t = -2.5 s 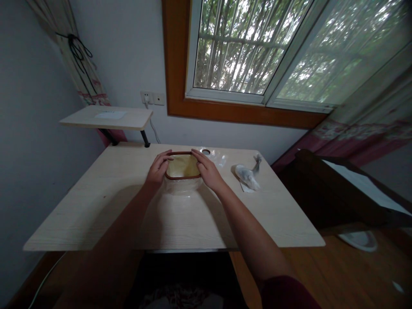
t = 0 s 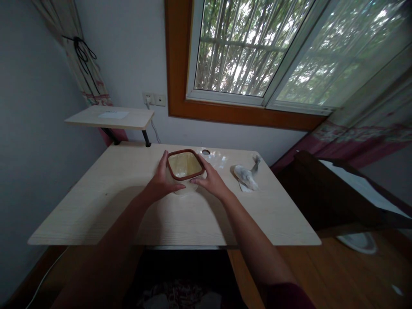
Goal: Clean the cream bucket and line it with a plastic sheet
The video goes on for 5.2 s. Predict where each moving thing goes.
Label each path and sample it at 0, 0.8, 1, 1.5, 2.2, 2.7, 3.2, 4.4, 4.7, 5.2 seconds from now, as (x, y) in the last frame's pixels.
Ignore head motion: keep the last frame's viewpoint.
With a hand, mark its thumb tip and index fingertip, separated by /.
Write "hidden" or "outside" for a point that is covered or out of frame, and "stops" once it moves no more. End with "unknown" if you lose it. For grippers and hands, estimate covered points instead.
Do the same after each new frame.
left hand: (183, 187)/(165, 152) (174, 191)/(158, 155) (168, 185)/(160, 157) (172, 185)/(166, 162) (171, 187)/(170, 171) (172, 187)/(170, 172) (172, 187)/(169, 172) (173, 188)/(169, 173) stops
right hand: (190, 182)/(197, 154) (195, 187)/(200, 159) (201, 179)/(203, 157) (191, 185)/(197, 162) (193, 190)/(202, 171) (194, 190)/(203, 173) (194, 190)/(203, 173) (193, 191)/(202, 173) (194, 190)/(203, 172) (196, 187)/(203, 171)

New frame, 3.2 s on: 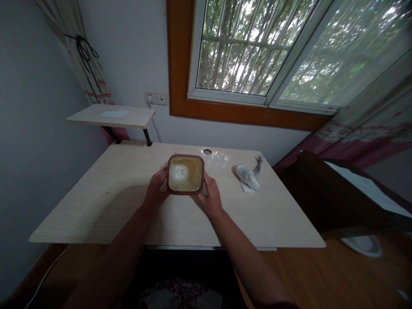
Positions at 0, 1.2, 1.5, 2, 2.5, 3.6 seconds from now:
cream bucket with brown rim: (185, 175) (185, 174) (186, 173) (187, 171) (188, 172) (225, 166)
left hand: (172, 187)/(170, 171) (173, 187)/(170, 172) (174, 188)/(170, 172) (176, 187)/(172, 172) (160, 179)/(162, 173) (160, 175)/(161, 174)
right hand: (195, 190)/(204, 173) (194, 191)/(203, 172) (195, 189)/(204, 171) (197, 186)/(204, 170) (206, 180)/(206, 172) (232, 173)/(228, 167)

